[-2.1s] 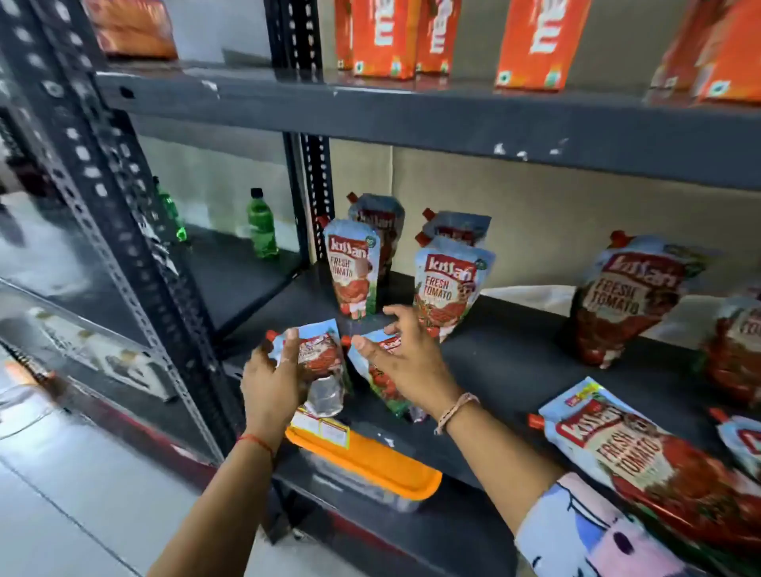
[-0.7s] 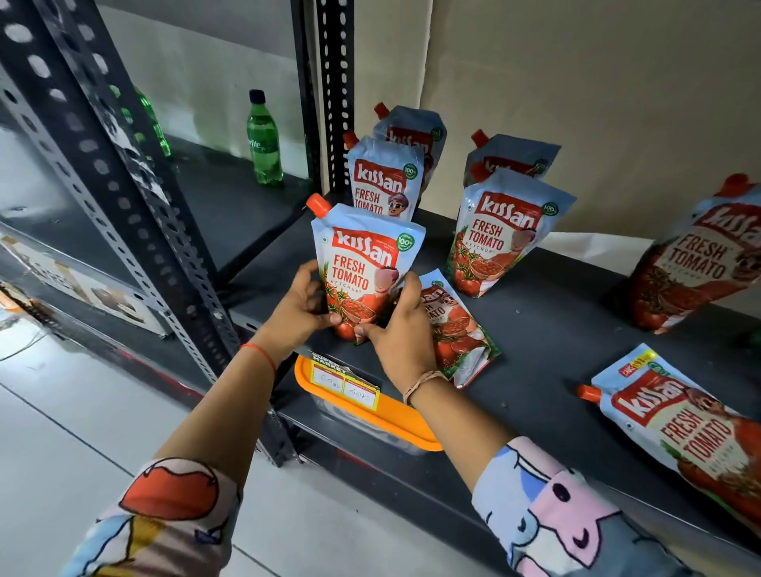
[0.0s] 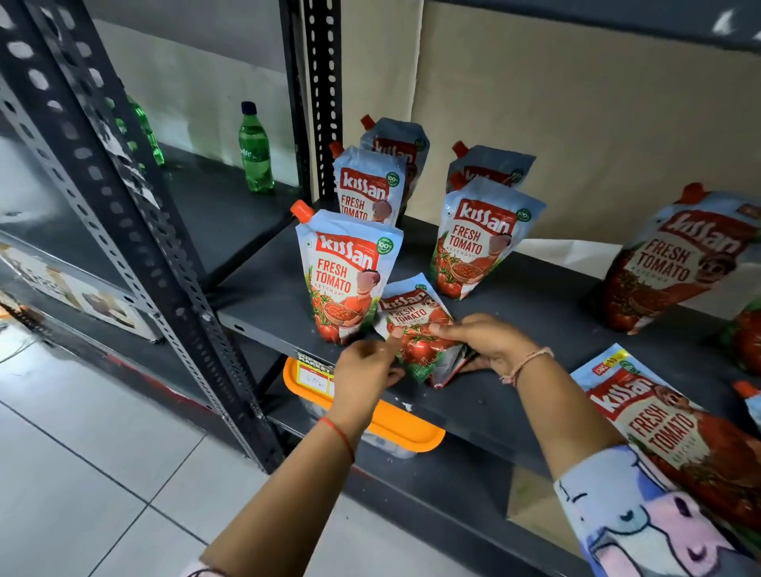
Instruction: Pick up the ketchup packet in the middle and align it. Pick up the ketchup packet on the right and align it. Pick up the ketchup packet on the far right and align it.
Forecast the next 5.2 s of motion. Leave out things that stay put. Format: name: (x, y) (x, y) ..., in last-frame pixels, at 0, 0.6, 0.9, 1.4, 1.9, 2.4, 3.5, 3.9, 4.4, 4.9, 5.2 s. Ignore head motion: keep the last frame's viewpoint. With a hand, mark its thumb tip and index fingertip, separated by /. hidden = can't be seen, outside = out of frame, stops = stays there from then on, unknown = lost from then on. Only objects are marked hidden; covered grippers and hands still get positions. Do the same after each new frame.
small Kissan ketchup pouch: (417, 328) (470, 315) (443, 312) (441, 306) (453, 325) stops
large Kissan ketchup pouch: (668, 434) (668, 434) (668, 434) (668, 434) (668, 434) (699, 461) (760, 419) outside stops
large Kissan ketchup pouch: (754, 407) (754, 407) (754, 407) (754, 407) (754, 407) (754, 407) (754, 407) outside outside outside outside
left hand: (400, 331)/(396, 350) (451, 373)/(426, 311) (411, 358)/(397, 310) (403, 350)/(390, 313) (643, 454)/(604, 439) outside/(697, 482) (686, 491)/(653, 408) outside outside outside outside
right hand: (426, 327)/(432, 337) (459, 376)/(468, 336) (430, 365)/(447, 336) (424, 361)/(444, 334) (670, 385)/(689, 360) (732, 443)/(706, 454) outside outside outside outside outside

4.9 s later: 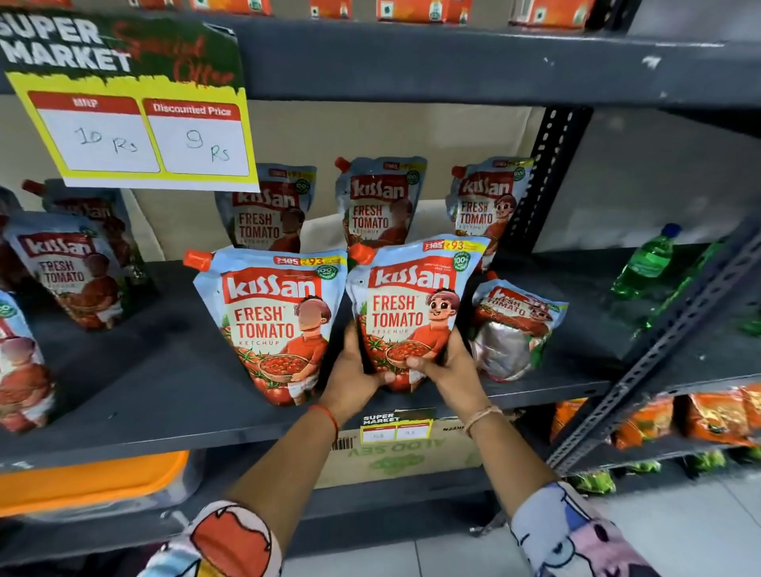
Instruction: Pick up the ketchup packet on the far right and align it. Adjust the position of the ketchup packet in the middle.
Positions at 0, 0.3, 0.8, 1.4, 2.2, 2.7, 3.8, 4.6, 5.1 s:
large Kissan ketchup pouch: (407, 312) (406, 309) (406, 309) (406, 309) (406, 309) (406, 309) (423, 307) (419, 309) (411, 313)
large Kissan ketchup pouch: (514, 330) (514, 330) (516, 338) (527, 288) (532, 300) (559, 299) (565, 299) stops
left hand: (397, 375)/(366, 316) (422, 396)/(399, 383) (495, 299)/(501, 330) (510, 350)/(475, 293) (528, 368)/(495, 312) (550, 367)/(520, 320) (430, 380)/(398, 332) (442, 389)/(393, 374) (424, 398)/(380, 365)
right hand: (403, 363)/(422, 322) (482, 359)/(509, 346) (523, 333)/(522, 339) (528, 340)/(540, 301) (524, 370)/(542, 329) (546, 365)/(561, 333) (421, 385)/(434, 333) (514, 354)/(603, 336) (513, 355)/(580, 339)

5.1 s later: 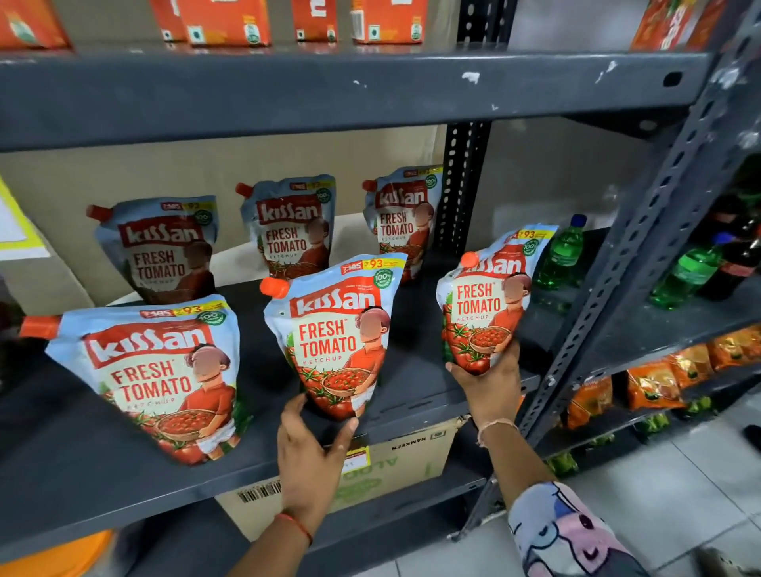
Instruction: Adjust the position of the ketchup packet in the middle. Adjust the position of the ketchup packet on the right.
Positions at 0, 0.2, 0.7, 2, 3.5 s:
large Kissan ketchup pouch: (335, 338) (337, 336) (364, 344) stops
large Kissan ketchup pouch: (487, 303) (487, 302) (463, 311) hidden hidden
left hand: (353, 427)/(306, 398) (350, 428)/(306, 397) (187, 462)/(120, 417) outside outside
right hand: (445, 365)/(507, 338) (443, 365)/(506, 337) (219, 471)/(255, 399) (51, 550)/(83, 502) outside

